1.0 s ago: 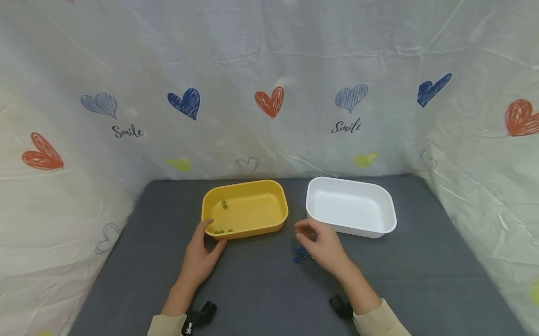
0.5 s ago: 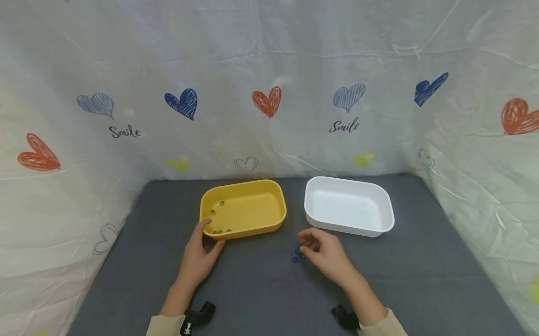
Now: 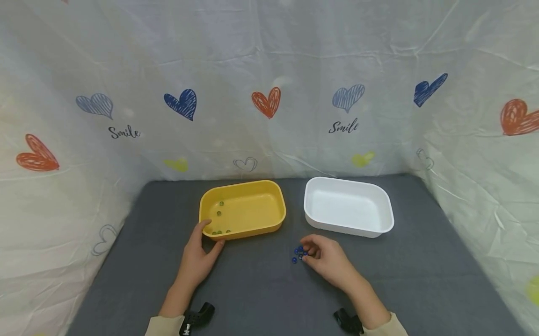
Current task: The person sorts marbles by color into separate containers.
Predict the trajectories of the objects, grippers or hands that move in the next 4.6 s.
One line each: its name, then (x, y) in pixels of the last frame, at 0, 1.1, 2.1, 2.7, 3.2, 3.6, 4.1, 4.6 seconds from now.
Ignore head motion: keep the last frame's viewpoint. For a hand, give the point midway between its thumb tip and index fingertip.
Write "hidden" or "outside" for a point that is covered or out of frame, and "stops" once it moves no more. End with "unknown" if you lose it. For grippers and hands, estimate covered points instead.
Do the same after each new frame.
right hand: (300, 251) (302, 248) (275, 220) (260, 210) (261, 212) (262, 213) (268, 213) (284, 218)

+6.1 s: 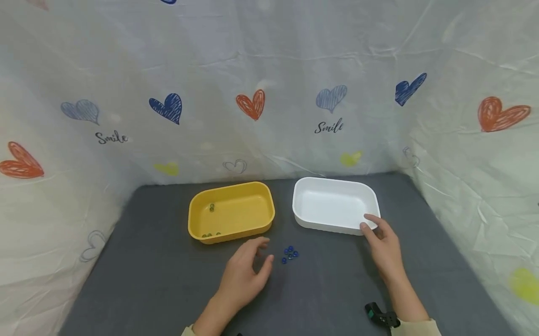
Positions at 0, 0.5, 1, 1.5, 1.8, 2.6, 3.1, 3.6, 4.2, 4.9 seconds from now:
blue glass marble: (284, 260) (286, 260) hidden hidden hidden hidden (336, 213) stops
left hand: (269, 248) (287, 262) (290, 256) (302, 227) (307, 211) (315, 207) (314, 206) (302, 210) (292, 237) (287, 250)

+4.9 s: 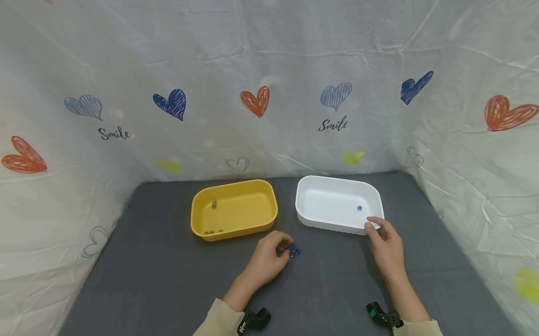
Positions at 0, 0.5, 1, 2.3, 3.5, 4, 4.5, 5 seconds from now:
left hand: (289, 248) (290, 250) (290, 250) (301, 231) (316, 206) stops

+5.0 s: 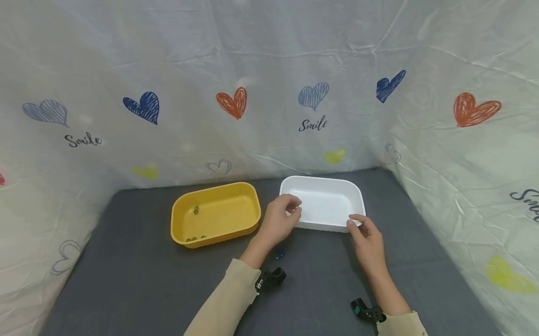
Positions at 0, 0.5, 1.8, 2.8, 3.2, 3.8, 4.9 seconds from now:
left hand: (299, 207) (282, 211) (281, 245) (281, 241) (281, 241) (290, 229) (302, 207)

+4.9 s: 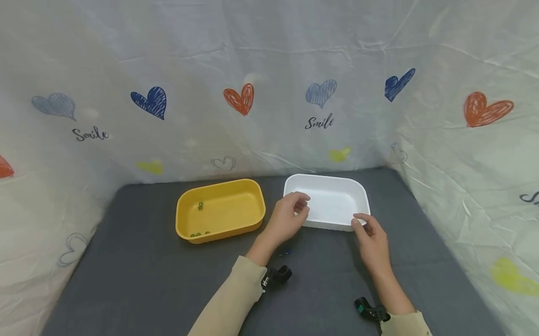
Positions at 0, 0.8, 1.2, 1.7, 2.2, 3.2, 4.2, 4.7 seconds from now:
left hand: (307, 205) (308, 205) (305, 205) (300, 211) (293, 230) (288, 251) (288, 243) (295, 228)

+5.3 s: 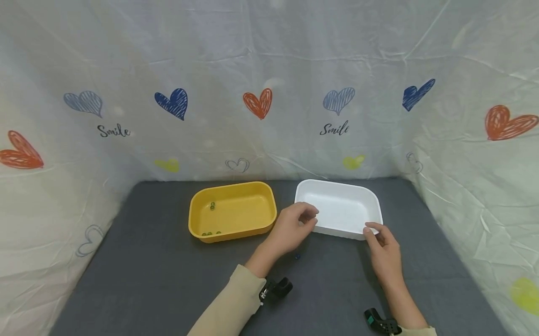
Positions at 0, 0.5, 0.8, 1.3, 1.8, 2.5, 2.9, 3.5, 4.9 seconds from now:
blue glass marble: (297, 257) (297, 257) (297, 257) (297, 257) (297, 257) (297, 257) hidden hidden (305, 243)
left hand: (316, 218) (318, 212) (317, 212) (317, 214) (317, 214) (307, 220) (305, 240) (303, 253) (312, 242)

